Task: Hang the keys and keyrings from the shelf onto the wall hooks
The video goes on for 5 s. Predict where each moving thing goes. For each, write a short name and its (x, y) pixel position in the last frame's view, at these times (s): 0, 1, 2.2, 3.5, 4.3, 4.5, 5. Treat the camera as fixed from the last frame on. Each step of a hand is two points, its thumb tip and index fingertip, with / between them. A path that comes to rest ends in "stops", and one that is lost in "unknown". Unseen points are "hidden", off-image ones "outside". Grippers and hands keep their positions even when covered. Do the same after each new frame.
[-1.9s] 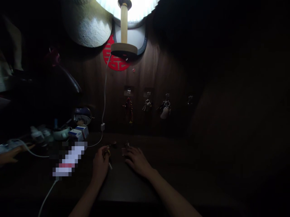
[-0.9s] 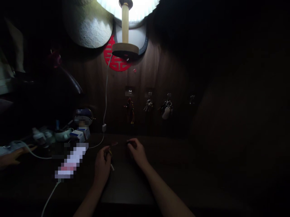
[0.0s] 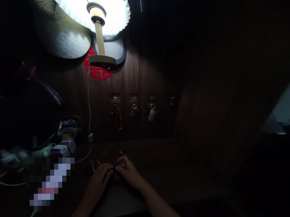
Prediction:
dark strap keychain: (115, 168) (170, 130) (172, 112) stops
key on yellow loop: (97, 166) (97, 166) (97, 166) (98, 170) (118, 172) stops
left hand: (111, 172)/(114, 168) (108, 167)/(109, 165) (109, 165)/(110, 164) (93, 166)/(94, 160) (113, 175)/(117, 162) (112, 173)/(119, 165) (113, 172)/(115, 167)
right hand: (115, 168)/(117, 163) (170, 123)/(171, 124) (172, 116)/(172, 115) (122, 169)/(118, 166) (123, 169)/(121, 168) (122, 166)/(123, 168) (119, 169)/(120, 168)

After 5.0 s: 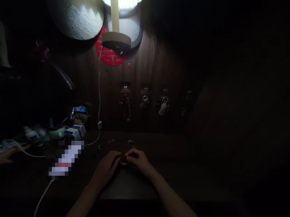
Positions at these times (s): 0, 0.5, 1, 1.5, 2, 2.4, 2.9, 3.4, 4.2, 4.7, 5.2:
key on yellow loop: (125, 160) (123, 163) (119, 159) (120, 157) (120, 158) (136, 150) (181, 116) (195, 100) (187, 103) stops
left hand: (119, 159)/(122, 155) (120, 162)/(123, 160) (115, 157)/(117, 156) (115, 156)/(117, 155) (115, 156)/(117, 155) (113, 154)/(116, 152) (117, 154)/(118, 152) (116, 153)/(118, 152) (117, 152)/(118, 152) (116, 153)/(118, 153) (115, 153)/(116, 153)
right hand: (125, 158)/(127, 157) (120, 164)/(126, 160) (120, 163)/(122, 160) (122, 160)/(122, 161) (122, 160)/(125, 162) (138, 149)/(140, 152) (182, 117)/(183, 119) (195, 101)/(197, 101) (185, 108)/(185, 106) (179, 122)/(178, 117) (150, 143)/(147, 136)

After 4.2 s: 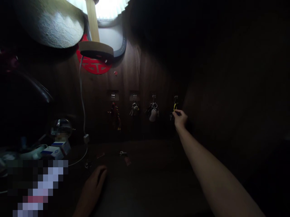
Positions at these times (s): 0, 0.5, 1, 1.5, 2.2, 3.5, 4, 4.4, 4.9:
keyring with blue fob: (87, 166) (87, 166) (87, 166) (96, 168) (109, 172) (118, 182) (118, 186) (116, 186) (116, 189)
left hand: (106, 171)/(108, 169) (105, 171)/(107, 171) (104, 172)/(106, 170) (99, 172)/(94, 163) (106, 177)/(112, 167) (111, 179)/(117, 172) (114, 182)/(115, 181) (110, 179)/(113, 177) (112, 181)/(115, 180)
right hand: (174, 113)/(174, 111) (170, 127)/(169, 122) (143, 153)/(139, 146) (137, 161)/(132, 159) (136, 164)/(129, 163) (124, 180)/(119, 181) (124, 179)/(119, 182) (124, 181)/(117, 180) (117, 179)/(114, 180)

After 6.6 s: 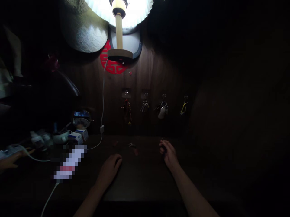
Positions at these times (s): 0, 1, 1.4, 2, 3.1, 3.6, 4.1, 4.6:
keyring with blue fob: (162, 147) (180, 139) (181, 133) (183, 130) (184, 127) (187, 121) (187, 117) (191, 113)
right hand: (162, 142)/(162, 143) (181, 133)/(180, 133) (182, 127)/(183, 126) (184, 124)/(184, 123) (180, 120)/(183, 121) (185, 114)/(185, 114) (184, 109)/(185, 110) (190, 106)/(191, 107)

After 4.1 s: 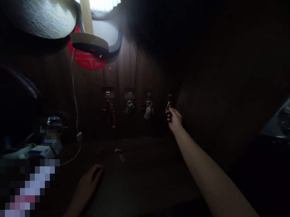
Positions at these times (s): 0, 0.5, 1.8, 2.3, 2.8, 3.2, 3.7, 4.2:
keyring with blue fob: (171, 116) (175, 112) (170, 112) stops
key with red tag: (99, 152) (99, 152) (99, 152) (99, 152) (99, 152) (99, 152) (99, 152) (104, 164)
left hand: (102, 170)/(104, 170) (102, 171)/(103, 170) (102, 169)/(104, 169) (102, 171)/(103, 170) (102, 172)/(104, 171) (92, 169)/(95, 164) (103, 172)/(105, 171) (104, 173)/(106, 173)
right hand: (168, 108)/(169, 109) (174, 105)/(175, 106) (169, 108)/(169, 107) (164, 129)/(164, 126) (141, 151)/(140, 150) (138, 158)/(133, 158) (137, 159)/(133, 159) (127, 164)/(122, 164)

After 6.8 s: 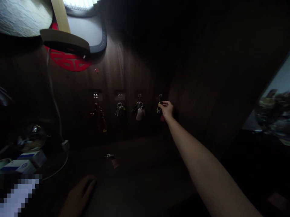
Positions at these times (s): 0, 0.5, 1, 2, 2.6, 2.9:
key on yellow loop: (159, 107) (159, 107) (159, 107) (160, 108) (155, 129) (141, 143)
right hand: (159, 104)/(162, 102) (163, 100)/(160, 101) (159, 106)/(159, 105) (161, 107)/(159, 107) (157, 128)/(154, 129) (145, 141)/(143, 142)

